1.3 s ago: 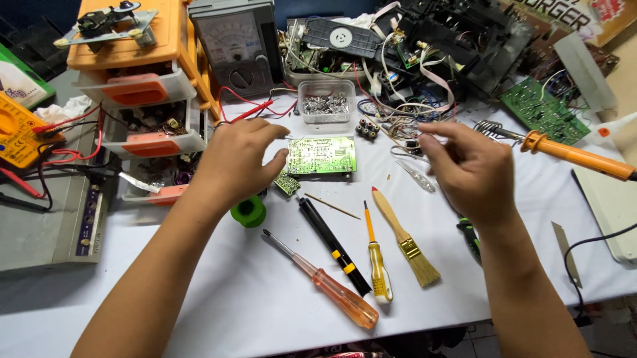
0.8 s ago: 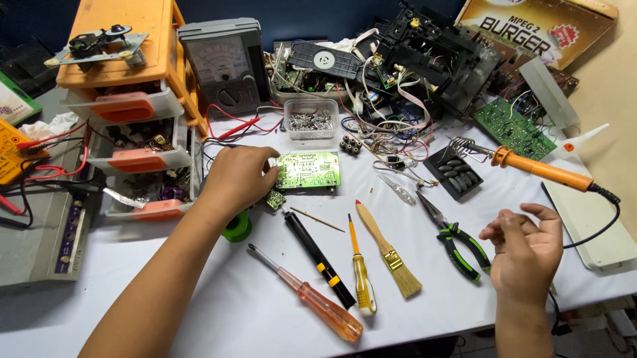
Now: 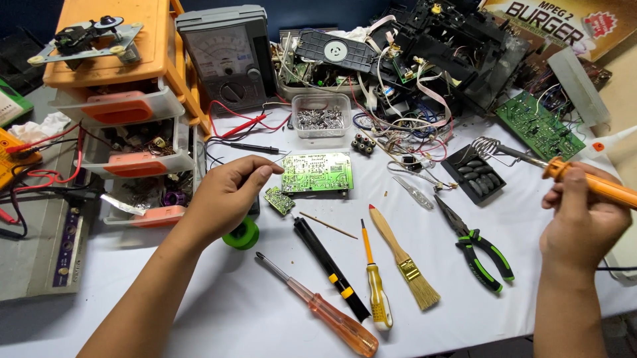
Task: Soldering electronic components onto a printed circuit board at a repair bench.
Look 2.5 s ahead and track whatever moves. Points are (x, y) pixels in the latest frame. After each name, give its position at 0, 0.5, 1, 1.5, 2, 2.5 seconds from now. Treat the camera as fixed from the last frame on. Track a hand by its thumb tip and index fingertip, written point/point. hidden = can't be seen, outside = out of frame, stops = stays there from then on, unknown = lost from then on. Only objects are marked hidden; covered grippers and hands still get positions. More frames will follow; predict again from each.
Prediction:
orange soldering iron: (579, 178) (611, 154) (460, 161) (438, 176) (432, 184) (427, 183)
left hand: (267, 171)/(281, 174) (302, 170)/(299, 172) (321, 172)/(317, 168) (326, 176)/(323, 174) (326, 178)/(327, 174) (324, 177)/(320, 177)
right hand: (575, 168)/(575, 168) (628, 189)/(611, 179) (451, 165)/(459, 158) (433, 182)/(437, 180) (422, 189)/(423, 188) (416, 188)/(421, 186)

